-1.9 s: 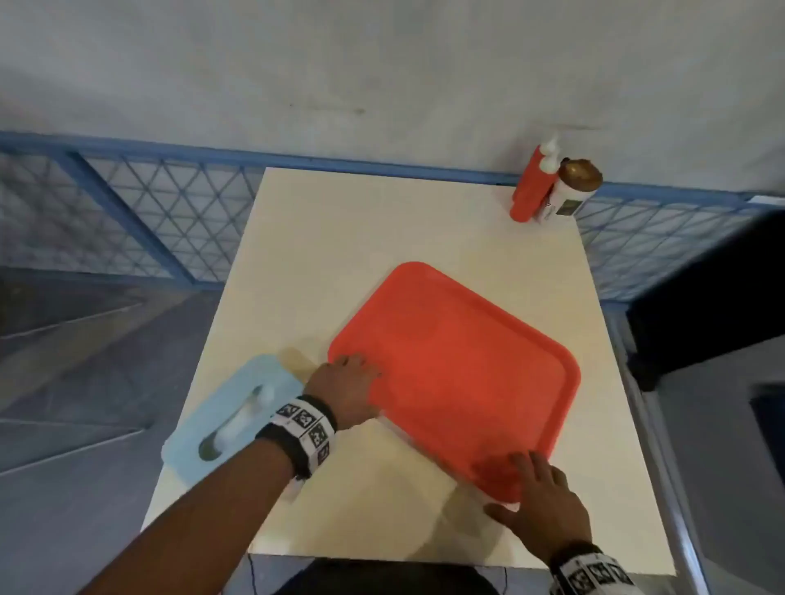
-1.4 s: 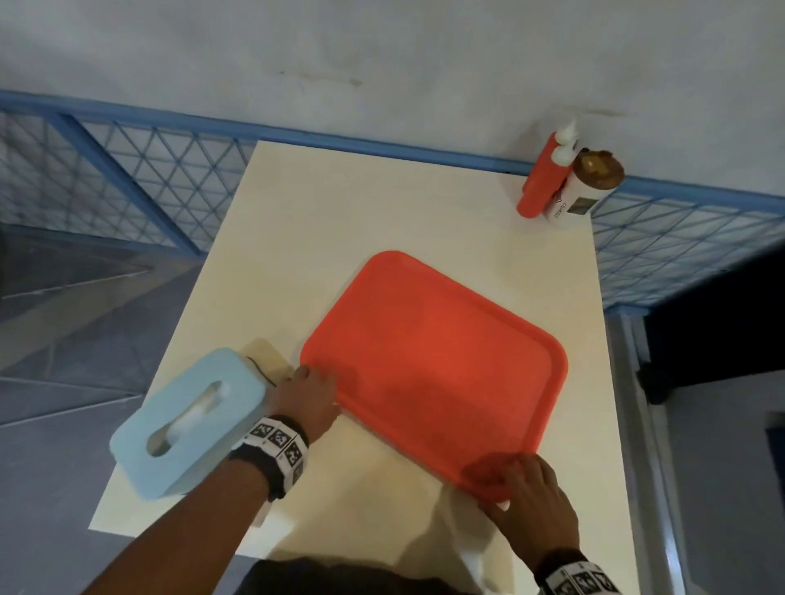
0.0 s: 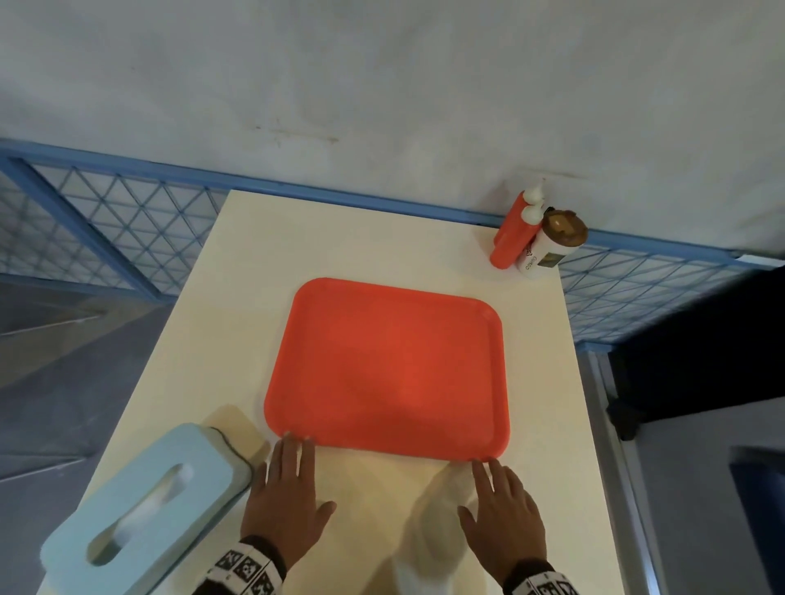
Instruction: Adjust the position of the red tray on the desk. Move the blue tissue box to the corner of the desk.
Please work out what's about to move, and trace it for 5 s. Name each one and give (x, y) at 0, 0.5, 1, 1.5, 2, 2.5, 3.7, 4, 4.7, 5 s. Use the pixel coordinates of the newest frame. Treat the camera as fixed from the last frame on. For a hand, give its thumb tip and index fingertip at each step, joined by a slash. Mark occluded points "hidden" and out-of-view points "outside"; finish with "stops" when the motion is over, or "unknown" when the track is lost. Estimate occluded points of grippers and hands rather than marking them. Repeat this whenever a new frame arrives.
red plastic tray: (391, 367) (396, 327) (399, 311) (398, 282) (399, 269) stops
light blue tissue box: (142, 512) (142, 512) (142, 512) (142, 512) (142, 512) (142, 512) (142, 512) (142, 512) (158, 504) (170, 496)
left hand: (332, 530)/(304, 456) (346, 442)/(321, 398) (343, 358)/(300, 307) (340, 333)/(308, 279) (342, 315)/(312, 266) (342, 315)/(311, 265) outside outside outside/(53, 551) outside/(59, 532)
right hand: (455, 529)/(476, 477) (460, 447)/(472, 413) (468, 391)/(496, 360) (468, 349)/(488, 324) (465, 334)/(488, 311) (466, 332)/(488, 311) outside/(315, 589) outside (199, 529)/(220, 456) (217, 512)/(229, 450)

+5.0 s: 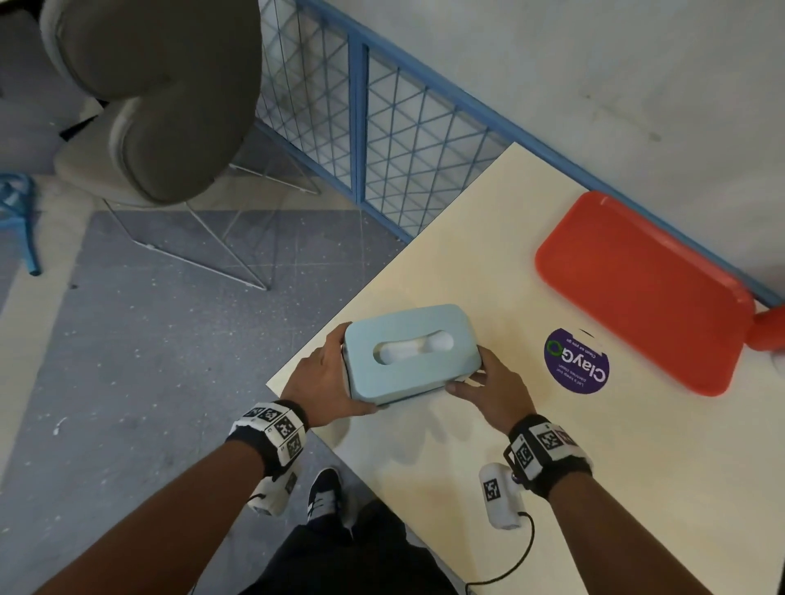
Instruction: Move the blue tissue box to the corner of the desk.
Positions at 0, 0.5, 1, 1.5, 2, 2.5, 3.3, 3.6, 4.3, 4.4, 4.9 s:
light blue tissue box: (411, 351) (497, 258) (532, 177) (533, 171) (533, 176) (532, 173) (537, 166) (535, 171) (535, 173) (535, 173) (546, 161)
left hand: (383, 411)/(354, 326) (463, 323)/(436, 234) (511, 232)/(483, 168) (529, 211)/(496, 162) (544, 214)/(525, 168) (533, 240)/(523, 193) (530, 202)/(510, 170) (518, 212)/(496, 170) (507, 221)/(495, 177) (508, 219)/(497, 175) (514, 207)/(511, 158)
right hand: (447, 384)/(464, 347) (542, 288)/(552, 255) (571, 200)/(579, 169) (566, 188)/(569, 164) (571, 184)/(569, 154) (571, 178)/(568, 153) (565, 193)/(577, 175) (556, 207)/(569, 186) (529, 232)/(553, 207) (526, 236)/(554, 207) (537, 217)/(568, 187)

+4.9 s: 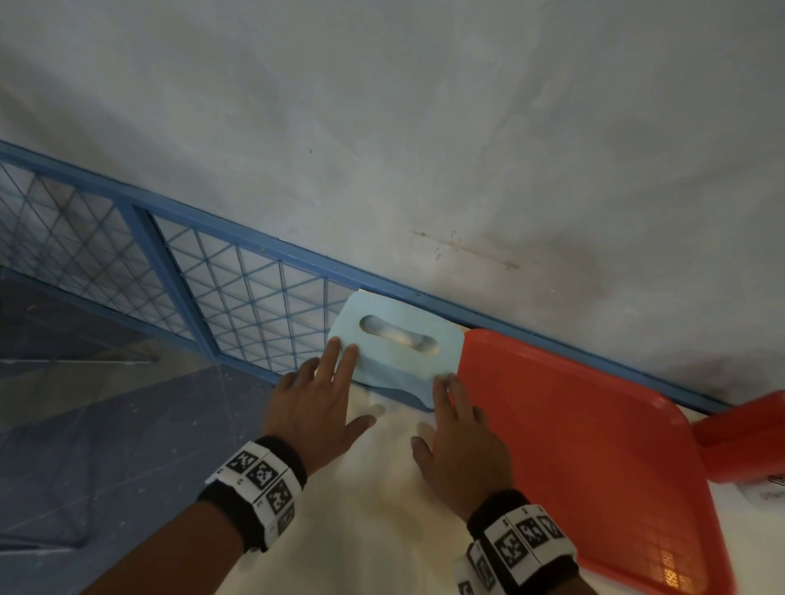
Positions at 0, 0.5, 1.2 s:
light blue tissue box: (397, 342) (407, 315) (408, 310)
left hand: (376, 419)/(349, 346) (388, 381)/(365, 314) (393, 371)/(369, 307)
right hand: (411, 434)/(438, 374) (427, 398)/(446, 343) (431, 389)/(449, 336)

